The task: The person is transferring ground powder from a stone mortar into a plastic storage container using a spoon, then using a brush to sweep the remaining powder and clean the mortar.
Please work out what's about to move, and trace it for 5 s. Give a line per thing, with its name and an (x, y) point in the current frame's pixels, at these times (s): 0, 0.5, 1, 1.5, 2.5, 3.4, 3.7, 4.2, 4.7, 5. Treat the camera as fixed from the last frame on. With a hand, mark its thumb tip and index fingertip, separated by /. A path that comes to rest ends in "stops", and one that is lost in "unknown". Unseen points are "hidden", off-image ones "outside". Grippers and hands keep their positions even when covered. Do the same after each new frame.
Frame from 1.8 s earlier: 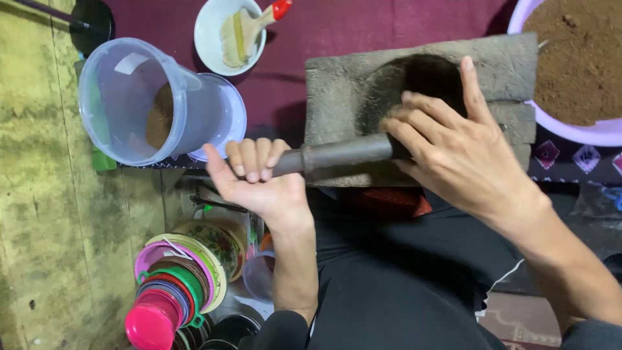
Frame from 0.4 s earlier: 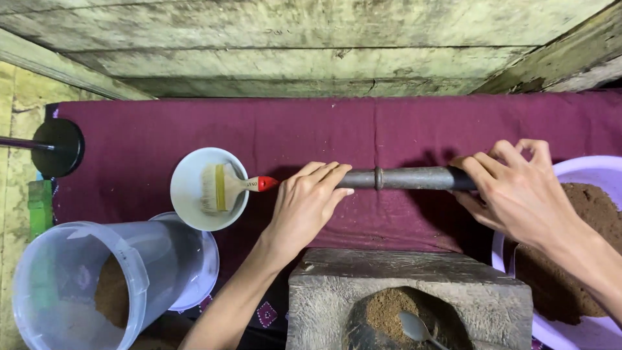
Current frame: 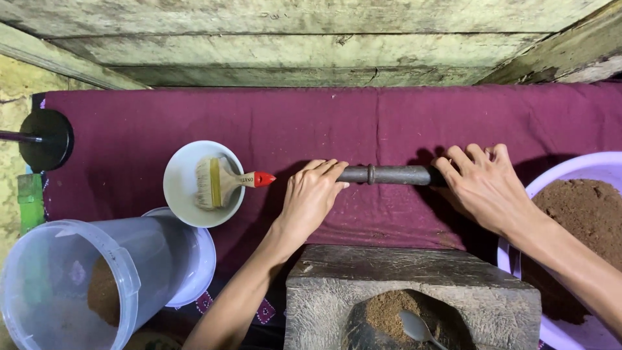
dark cylindrical pestle: (388, 175) (391, 177) (380, 253) stops
wooden paintbrush with red tip: (231, 181) (231, 181) (231, 181) (231, 181) (231, 181) (231, 181) (231, 181) (258, 209) (262, 197) (369, 344)
left hand: (340, 184)/(342, 163) (342, 184)/(346, 164) (278, 238)/(284, 229) (213, 270)/(185, 250) (223, 259)/(226, 234) (261, 279)/(242, 253) (275, 293)/(257, 262) (214, 289)/(188, 267) (222, 296)/(184, 269) outside/(245, 330)
right hand: (460, 177)/(446, 155) (442, 188)/(451, 163) (424, 207)/(432, 164) (277, 217)/(280, 188) (293, 214)/(305, 220) (323, 198)/(313, 160) (365, 194)/(344, 159) (285, 219)/(299, 184) (290, 222)/(294, 216) outside/(465, 321)

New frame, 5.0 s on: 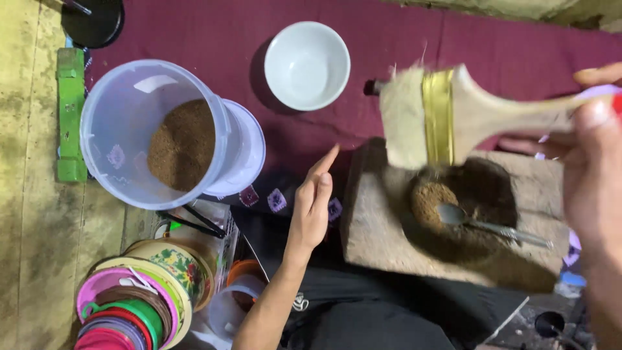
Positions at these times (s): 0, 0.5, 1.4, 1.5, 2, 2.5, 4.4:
wooden paintbrush with red tip: (486, 114) (532, 278) (521, 280) (539, 275) (507, 267) (493, 279) hidden
left hand: (329, 175)/(337, 151) (362, 201)/(359, 172) (364, 199)/(364, 166) (362, 200)/(361, 164) (361, 202)/(364, 165) (362, 202)/(364, 165) (382, 205)/(386, 165)
right hand: (599, 101)/(581, 72) (559, 242)/(560, 233) (517, 275)/(523, 261) (539, 284)/(546, 263) (503, 259)/(514, 256) (489, 289)/(484, 269) unknown

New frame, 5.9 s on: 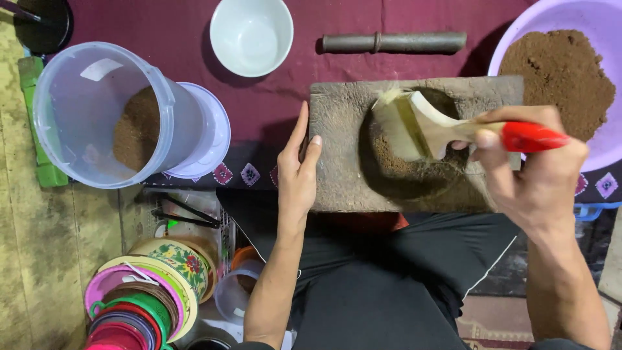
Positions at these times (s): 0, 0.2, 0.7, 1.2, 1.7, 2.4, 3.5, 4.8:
wooden paintbrush with red tip: (449, 129) (418, 131) (388, 178) (406, 183) (544, 151) (570, 126) (542, 143) (423, 123)
left hand: (317, 142)/(303, 105) (320, 145)/(310, 108) (320, 147)/(311, 111) (318, 147)/(308, 112) (323, 145)/(313, 108) (323, 143)/(311, 107) (322, 141)/(310, 106) (304, 193)/(312, 154)
right hand: (477, 129)/(489, 115) (434, 165)/(442, 151) (405, 202)/(410, 185) (428, 201)/(430, 179) (561, 179)/(586, 160) (569, 159)/(606, 145) (557, 171)/(569, 162) (460, 108)/(478, 102)

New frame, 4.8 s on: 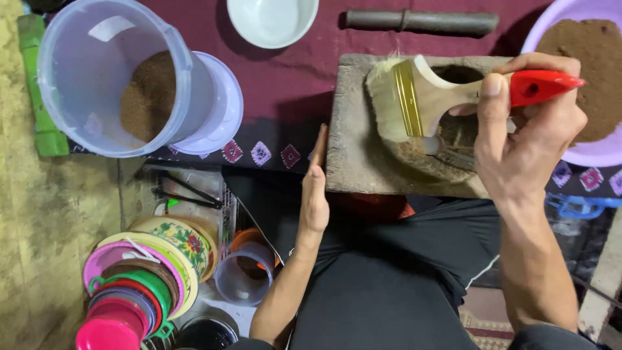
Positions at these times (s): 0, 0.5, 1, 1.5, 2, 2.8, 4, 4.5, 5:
wooden paintbrush with red tip: (449, 95) outside (576, 128) (456, 117) (388, 105) (406, 120) (410, 121) (377, 96) (372, 97)
left hand: (317, 167)/(325, 130) (369, 144)/(352, 98) (382, 142)/(373, 97) (410, 149)/(405, 90) (390, 118)/(383, 104) (398, 140)/(411, 123) (398, 130)/(413, 116) (383, 112)/(392, 89) (387, 126)/(387, 98)
right hand: (490, 78)/(509, 72) outside (618, 142)/outside (456, 148)/(488, 129) (587, 146)/(591, 116) (602, 151)/(584, 137) (589, 148)/(571, 141) (580, 146)/(562, 141) (596, 164)/(557, 146)

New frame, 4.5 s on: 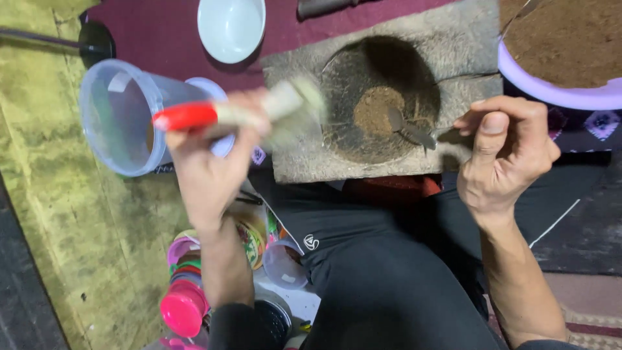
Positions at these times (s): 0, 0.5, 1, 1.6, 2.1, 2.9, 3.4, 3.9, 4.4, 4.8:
wooden paintbrush with red tip: (253, 113) (252, 114) (304, 176) (256, 136) (256, 117) (292, 16) (392, 12) (410, 8) (434, 25) (465, 71)
metal spoon: (410, 129) (410, 129) (410, 129) (410, 129) (401, 125) (397, 129) (404, 127) (423, 127) stops
left hand: (267, 123)/(264, 103) (275, 133)/(269, 110) (311, 173)/(304, 152) (276, 144)/(264, 125) (271, 121)/(261, 101) (303, 47)/(299, 25) (400, 27)/(394, 7) (412, 18)/(405, 15) (441, 45)/(442, 37) (474, 71)/(472, 69)
right hand: (494, 104)/(487, 100) (506, 121)/(487, 105) (540, 130)/(510, 104) (408, 148)/(425, 120) (419, 131)/(421, 116) (416, 131)/(420, 127) (420, 124)/(421, 126) (416, 131)/(437, 113) (607, 163)/(576, 117) outside/(580, 106)

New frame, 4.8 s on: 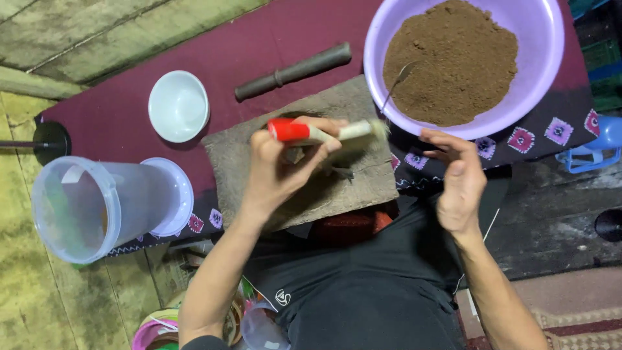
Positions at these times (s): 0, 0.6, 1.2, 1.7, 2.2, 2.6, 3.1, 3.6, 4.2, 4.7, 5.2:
wooden paintbrush with red tip: (330, 134) (316, 119) (302, 112) (312, 128) (336, 123) (320, 121) (277, 120) (213, 164) (173, 198) (164, 214) (180, 217)
left hand: (337, 133)/(334, 133) (329, 128)/(321, 119) (306, 127)/(296, 117) (323, 137)/(308, 124) (348, 142)/(340, 110) (324, 114)/(307, 107) (289, 119)/(249, 103) (182, 176)/(193, 162) (160, 225)/(158, 213) (180, 229)/(155, 238) (187, 221)/(164, 223)
right hand: (464, 162)/(435, 138) (482, 130)/(391, 106) (493, 130)/(400, 110) (483, 134)/(399, 116) (476, 125)/(462, 113) (482, 130)/(456, 126) (454, 146)/(443, 139) (389, 162)/(388, 151) (286, 179)/(278, 173) (239, 191)/(233, 188) (209, 214)/(171, 196)

